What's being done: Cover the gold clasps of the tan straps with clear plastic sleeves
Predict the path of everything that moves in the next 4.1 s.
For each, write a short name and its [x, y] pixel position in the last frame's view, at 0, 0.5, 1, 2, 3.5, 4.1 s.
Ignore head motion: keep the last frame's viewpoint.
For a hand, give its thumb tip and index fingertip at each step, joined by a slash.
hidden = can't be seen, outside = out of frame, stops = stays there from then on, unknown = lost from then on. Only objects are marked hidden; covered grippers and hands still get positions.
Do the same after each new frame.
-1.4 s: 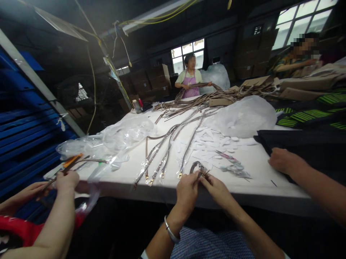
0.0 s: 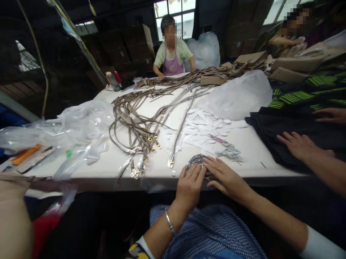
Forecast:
coiled tan strap in clear plastic sleeve: [199, 165] [197, 160] [194, 162] [198, 161] [195, 158] [191, 156]
left hand: [204, 180]/[206, 169] [200, 171]/[204, 163] [201, 173]/[204, 164] [203, 172]/[208, 164] [197, 163]/[195, 155] [190, 159]/[190, 153]
right hand: [208, 182]/[202, 164] [207, 168]/[198, 159] [200, 168]/[193, 153] [195, 145]/[194, 143] [206, 162]/[202, 162] [207, 164]/[203, 166]

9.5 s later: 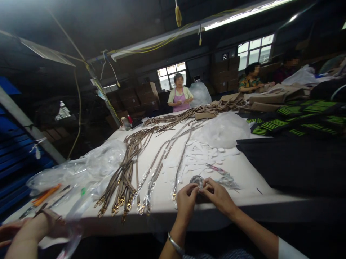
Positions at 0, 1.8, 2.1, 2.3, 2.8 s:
translucent white plastic bag: [224, 130] [217, 131] [224, 124] [224, 124] [226, 120]
left hand: [198, 187]/[199, 186] [215, 136]/[209, 130] [219, 136]/[219, 136] [213, 145]/[220, 145] [215, 141]/[222, 142]
right hand: [202, 189]/[204, 188] [269, 181]/[261, 169] [248, 173]/[239, 169] [244, 170]/[242, 174] [233, 180]/[222, 176]

